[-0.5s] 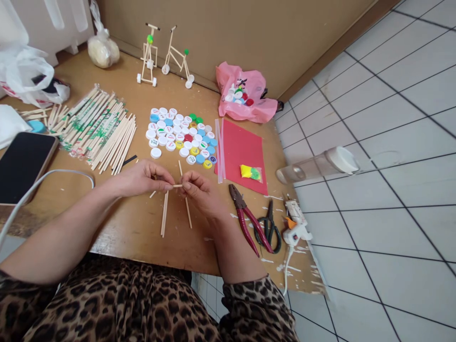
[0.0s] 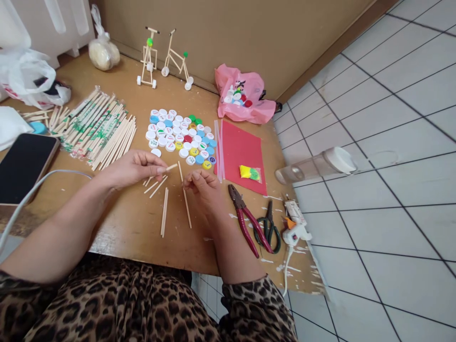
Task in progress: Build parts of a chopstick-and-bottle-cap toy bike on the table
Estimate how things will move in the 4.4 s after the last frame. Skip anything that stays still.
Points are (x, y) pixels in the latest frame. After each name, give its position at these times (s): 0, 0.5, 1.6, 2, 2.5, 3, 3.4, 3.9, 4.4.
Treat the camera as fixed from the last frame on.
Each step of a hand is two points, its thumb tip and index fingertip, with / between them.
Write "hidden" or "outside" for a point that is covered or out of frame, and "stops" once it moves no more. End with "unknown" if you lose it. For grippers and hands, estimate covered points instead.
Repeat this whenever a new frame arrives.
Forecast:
short wooden chopstick piece: (167, 170) (171, 186) (172, 186) (177, 186) (166, 166) (187, 195) (185, 199) stops
left hand: (168, 171)/(168, 173) (177, 190)/(178, 191) (178, 188)/(178, 190) (182, 188)/(183, 191) (174, 167)/(174, 169) (187, 197)/(189, 204) (189, 202)/(186, 207) (188, 201)/(184, 205) (187, 198)/(182, 201)
right hand: (190, 171)/(190, 182) (178, 181)/(180, 180) (179, 179)/(179, 181) (182, 177)/(184, 180) (204, 166)/(205, 173) (199, 198)/(200, 196) (188, 196)/(193, 196) (188, 188)/(187, 193) (190, 185)/(187, 189)

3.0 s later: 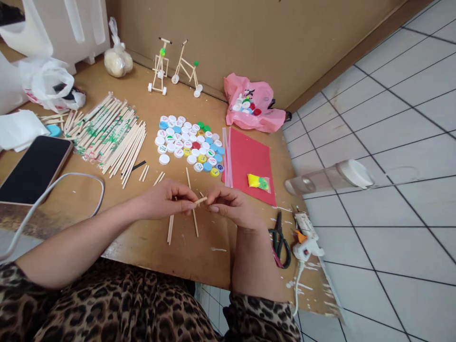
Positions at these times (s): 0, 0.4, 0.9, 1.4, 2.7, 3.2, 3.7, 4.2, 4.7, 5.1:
short wooden chopstick piece: (196, 203) (193, 208) (192, 206) (190, 205) (175, 175) (156, 160) (152, 153) (119, 115) (106, 108) (109, 109)
left hand: (196, 206)/(197, 213) (196, 211)/(194, 215) (196, 209)/(192, 213) (195, 206)/(190, 209) (183, 176)/(178, 177) (164, 164)/(157, 165) (160, 155)/(155, 156) (127, 115)/(125, 119) (114, 109)/(114, 113) (116, 112)/(115, 114)
right hand: (208, 207)/(209, 206) (197, 205)/(201, 204) (197, 196)/(195, 201) (198, 193)/(195, 197) (223, 173)/(219, 183) (207, 181)/(206, 183) (208, 178)/(207, 180) (202, 178)/(198, 180) (136, 177)/(135, 173) (116, 178)/(117, 181)

